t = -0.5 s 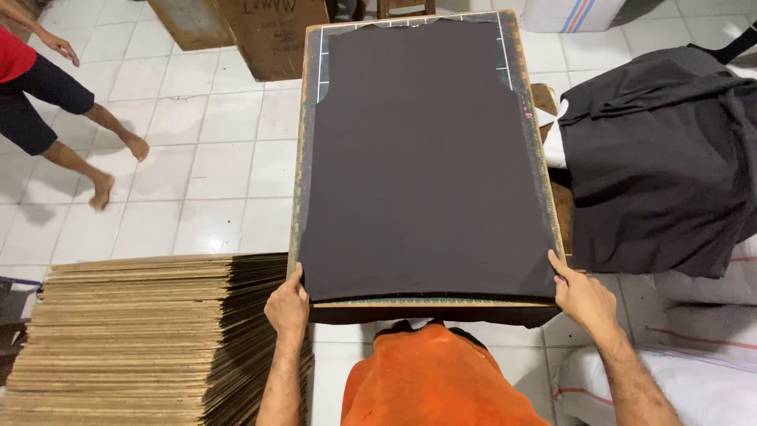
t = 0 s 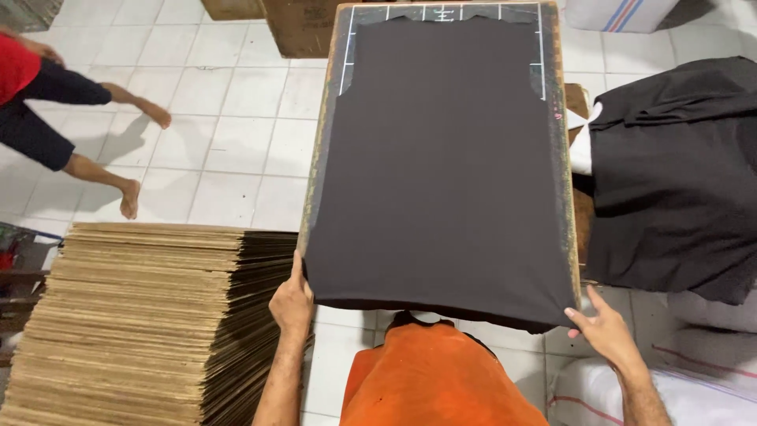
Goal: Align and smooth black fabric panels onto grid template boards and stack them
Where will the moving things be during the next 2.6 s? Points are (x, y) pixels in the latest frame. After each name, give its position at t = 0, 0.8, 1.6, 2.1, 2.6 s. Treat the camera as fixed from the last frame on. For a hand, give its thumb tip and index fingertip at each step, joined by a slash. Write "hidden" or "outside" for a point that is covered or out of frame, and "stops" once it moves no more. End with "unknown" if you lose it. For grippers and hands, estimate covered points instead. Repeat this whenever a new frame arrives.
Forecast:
black fabric panel: (440, 166) (439, 183) (442, 177) stops
left hand: (301, 282)/(297, 253) (300, 300)/(286, 282) (318, 280)/(301, 265) (430, 248)/(413, 219) (435, 208)/(416, 177)
right hand: (569, 311)/(590, 287) (560, 341)/(572, 322) (600, 300)/(608, 290) (477, 248)/(468, 231) (450, 105)/(437, 91)

